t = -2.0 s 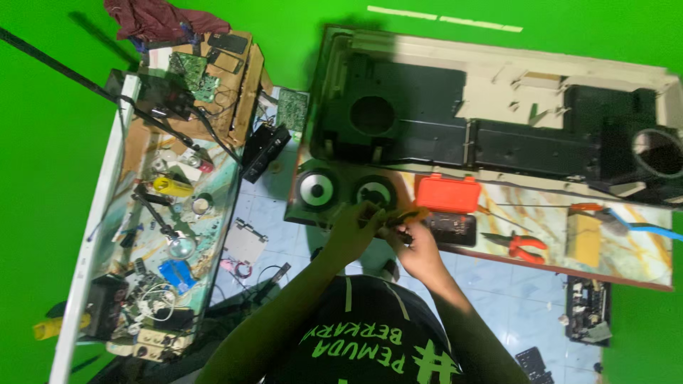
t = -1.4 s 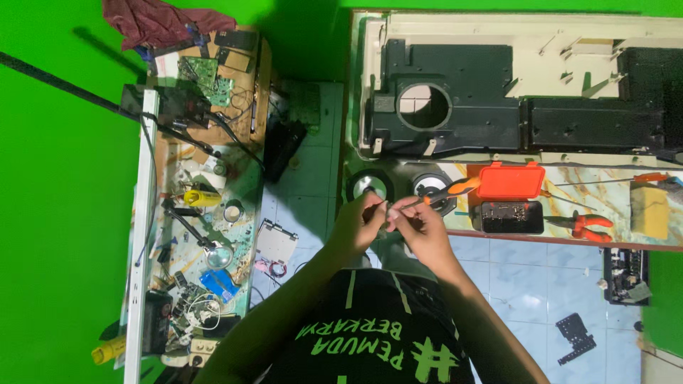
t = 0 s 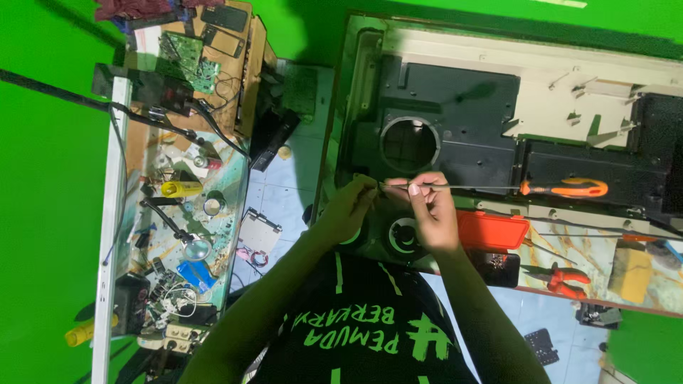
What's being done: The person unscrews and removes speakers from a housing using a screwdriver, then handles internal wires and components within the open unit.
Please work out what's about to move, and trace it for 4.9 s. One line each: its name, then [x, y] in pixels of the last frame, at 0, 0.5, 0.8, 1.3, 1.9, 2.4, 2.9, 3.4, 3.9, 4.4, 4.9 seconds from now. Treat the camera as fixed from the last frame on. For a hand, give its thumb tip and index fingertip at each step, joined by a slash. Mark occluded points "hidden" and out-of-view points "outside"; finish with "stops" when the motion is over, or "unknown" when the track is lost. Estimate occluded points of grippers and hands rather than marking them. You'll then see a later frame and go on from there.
orange and black long screwdriver: [523, 188] [526, 178] [521, 176] [514, 186] [467, 205] [452, 202] [420, 218] [409, 210] stops
left hand: [371, 193]/[376, 191] [379, 193]/[381, 186] [379, 196]/[382, 190] [383, 195]/[385, 187] [359, 199]/[357, 192] [355, 198]/[356, 190] [346, 204]/[358, 195] [345, 198]/[359, 193] stops
right hand: [412, 186]/[413, 181] [413, 188]/[414, 182] [411, 190]/[408, 185] [413, 192]/[412, 186] [402, 198]/[401, 190] [393, 197]/[395, 189] [378, 201]/[379, 197] [370, 195]/[369, 188] [369, 199]/[369, 194] [377, 207]/[377, 197] [386, 201]/[376, 202]

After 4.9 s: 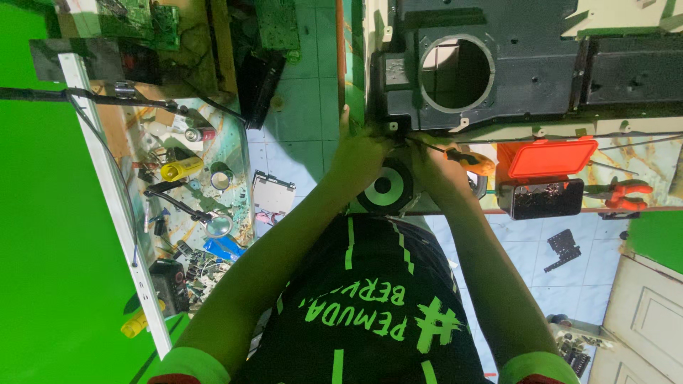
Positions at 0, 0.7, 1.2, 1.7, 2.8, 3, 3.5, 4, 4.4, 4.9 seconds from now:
orange and black long screwdriver: [451, 154] [447, 148] [449, 144] [445, 144] [444, 146] [446, 142] [452, 140] [454, 141] [457, 141] [456, 132]
left hand: [383, 153]/[395, 142] [385, 152]/[390, 143] [424, 152]/[438, 116] [440, 160]/[440, 139] [440, 160]/[441, 137] [444, 159]/[443, 134] [448, 153]/[446, 138] [450, 159]/[453, 132] [446, 154]/[455, 130] [452, 143]/[461, 118]
right hand: [424, 145]/[412, 148] [424, 148]/[425, 141] [414, 155]/[426, 155] [411, 152]/[413, 145] [455, 157]/[452, 137] [456, 153]/[459, 134] [459, 154]/[465, 136] [464, 156]/[460, 128] [466, 155]/[457, 128] [475, 144]/[464, 113]

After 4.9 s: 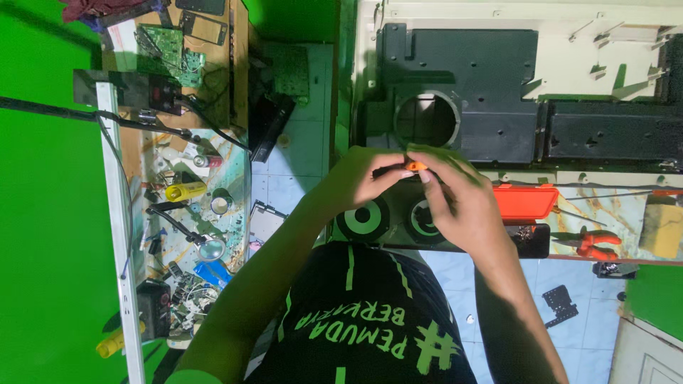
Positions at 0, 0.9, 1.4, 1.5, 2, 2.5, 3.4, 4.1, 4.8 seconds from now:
orange and black long screwdriver: [413, 166] [412, 170] [411, 161] [409, 163] [405, 171] [414, 168] [403, 169] stops
left hand: [411, 176]/[420, 156] [405, 180]/[413, 161] [406, 176]/[405, 149] [406, 176]/[406, 148] [402, 179]/[409, 163] [409, 175]/[409, 160] [402, 177]/[406, 161] [398, 186]/[402, 166] [400, 179]/[404, 158]
right hand: [426, 176]/[416, 150] [401, 175]/[413, 157] [420, 175]/[410, 138] [414, 177]/[407, 145] [402, 188]/[408, 156] [405, 173]/[411, 149] [414, 179]/[399, 153] [406, 184]/[398, 164] [408, 177]/[399, 158]

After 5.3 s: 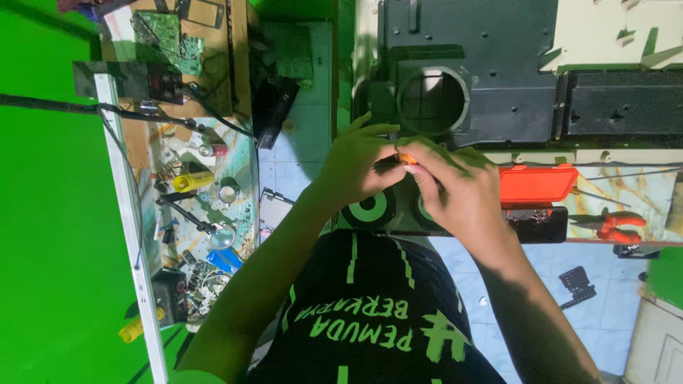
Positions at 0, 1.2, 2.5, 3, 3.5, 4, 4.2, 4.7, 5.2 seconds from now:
left hand: [404, 169]/[407, 150] [407, 165]/[412, 154] [400, 165]/[401, 160] [398, 168]/[401, 164] [401, 172]/[408, 167] [407, 174]/[412, 172] [405, 173]/[412, 169] [399, 172]/[406, 164] [395, 176]/[400, 172]
right hand: [414, 165]/[407, 147] [409, 160]/[410, 144] [398, 162]/[398, 146] [401, 174]/[394, 148] [411, 174]/[405, 157] [416, 176]/[420, 155] [417, 175]/[406, 146] [413, 171]/[408, 157] [411, 178]/[408, 156]

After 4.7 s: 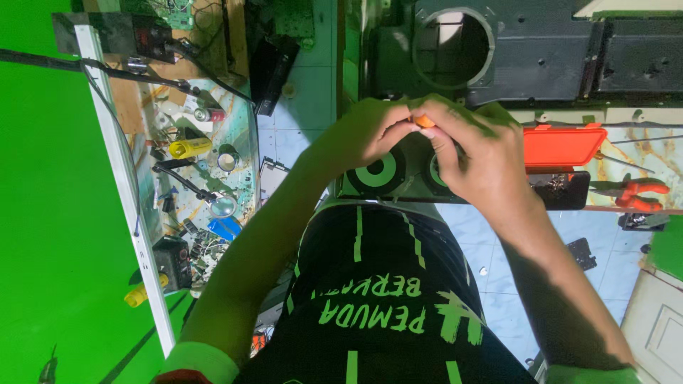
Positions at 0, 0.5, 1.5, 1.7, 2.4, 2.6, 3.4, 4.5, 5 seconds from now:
orange and black long screwdriver: [423, 122] [419, 126] [374, 119] [400, 128] [528, 203] [534, 202] [519, 192] [527, 201] [581, 246]
left hand: [412, 130]/[420, 121] [408, 135]/[412, 131] [390, 134]/[390, 140] [415, 149]/[415, 152] [543, 222]/[546, 217] [550, 225]/[532, 219] [525, 190]/[522, 179] [516, 198]/[517, 181] [593, 235]/[585, 227]
right hand: [430, 126]/[426, 110] [428, 135]/[426, 107] [431, 146]/[426, 150] [458, 165]/[452, 176] [605, 239]/[603, 239] [608, 240]/[615, 234] [521, 182]/[521, 176] [549, 194]/[556, 188] [563, 216]/[569, 208]

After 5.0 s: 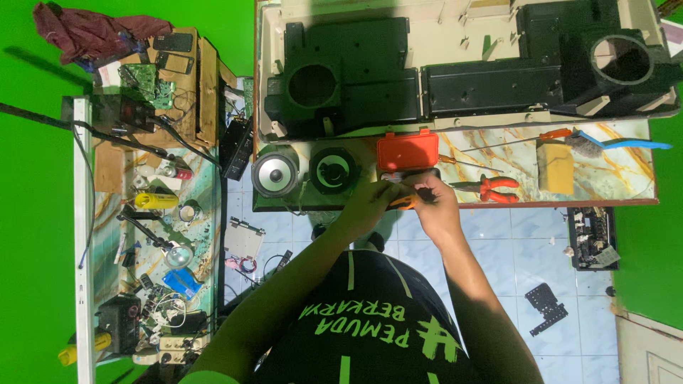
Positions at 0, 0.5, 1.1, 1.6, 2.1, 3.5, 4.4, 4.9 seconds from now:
orange and black long screwdriver: [399, 201] [396, 193] [404, 185] [425, 158] [425, 168] [310, 170] [315, 155] [335, 130]
left hand: [399, 186]/[402, 187] [386, 180]/[387, 183] [378, 188]/[375, 186] [357, 184]/[356, 184] [326, 183]/[324, 182] [221, 181]/[227, 177] [232, 176]/[236, 169] [255, 169]/[251, 149]
right hand: [407, 194]/[407, 185] [408, 198]/[401, 183] [385, 199]/[386, 200] [386, 183]/[384, 179] [342, 196]/[338, 185] [236, 174]/[239, 172] [243, 168]/[247, 168] [261, 153]/[266, 154]

